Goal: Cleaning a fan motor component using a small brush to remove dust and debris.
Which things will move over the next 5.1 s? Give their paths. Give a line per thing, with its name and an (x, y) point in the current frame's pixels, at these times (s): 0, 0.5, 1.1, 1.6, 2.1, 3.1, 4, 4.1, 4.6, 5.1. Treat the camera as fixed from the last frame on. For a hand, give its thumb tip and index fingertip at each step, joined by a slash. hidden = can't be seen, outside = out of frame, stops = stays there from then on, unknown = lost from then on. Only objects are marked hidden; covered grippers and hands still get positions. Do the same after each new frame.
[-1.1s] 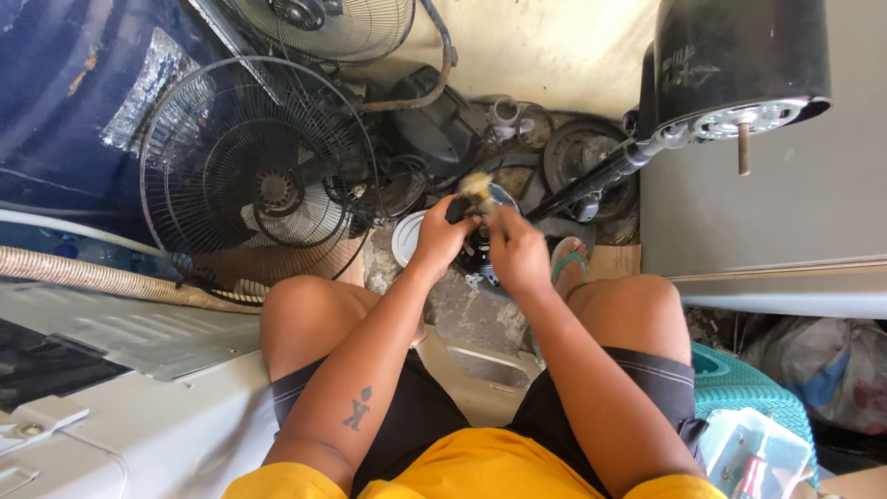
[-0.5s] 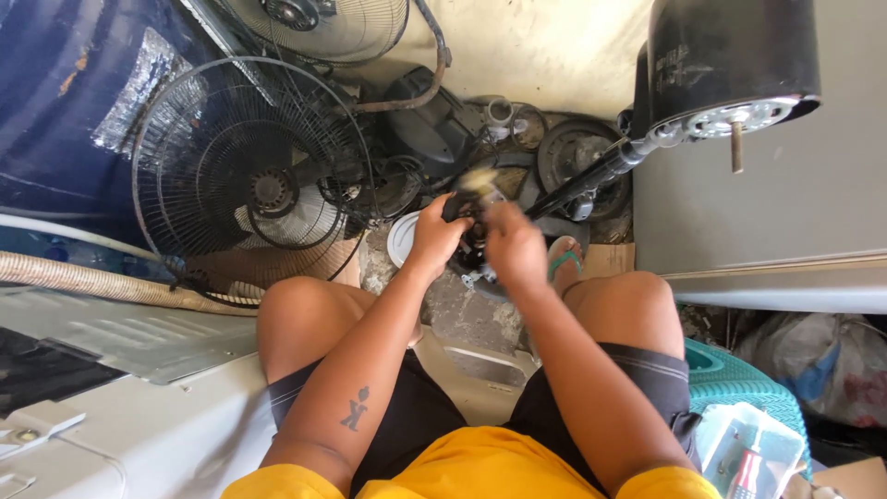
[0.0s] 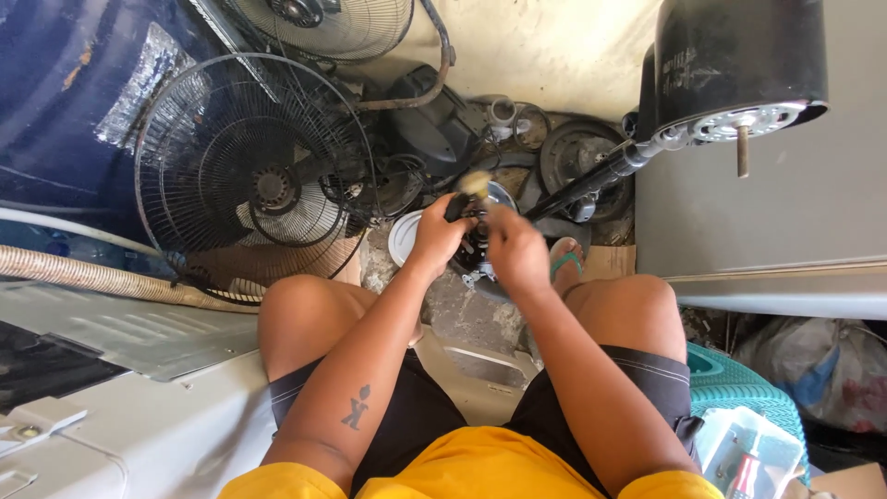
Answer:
round black plastic motor cover: (475, 226) (480, 215) (474, 215) (463, 203) (467, 199) (466, 199) (471, 203) stops
small wooden-handled brush: (482, 197) (528, 184) (494, 194) (501, 236) (516, 214) (479, 237) (495, 215) (500, 214) (510, 193) (504, 193)
left hand: (475, 221)/(467, 198) (467, 205)/(459, 186) (466, 202)/(459, 186) (450, 196)/(441, 181) (455, 196)/(446, 179) (458, 196)/(452, 177) (463, 199)/(461, 181) (462, 197)/(462, 181) (464, 193)/(462, 182) (463, 189)/(463, 179)
right hand: (494, 228)/(492, 216) (540, 204)/(540, 194) (503, 219)/(505, 213) (514, 246)/(510, 235) (525, 227)/(525, 220) (490, 252)/(488, 239) (503, 227)/(509, 221) (509, 226)/(513, 219) (517, 207)/(520, 199) (516, 206)/(517, 194)

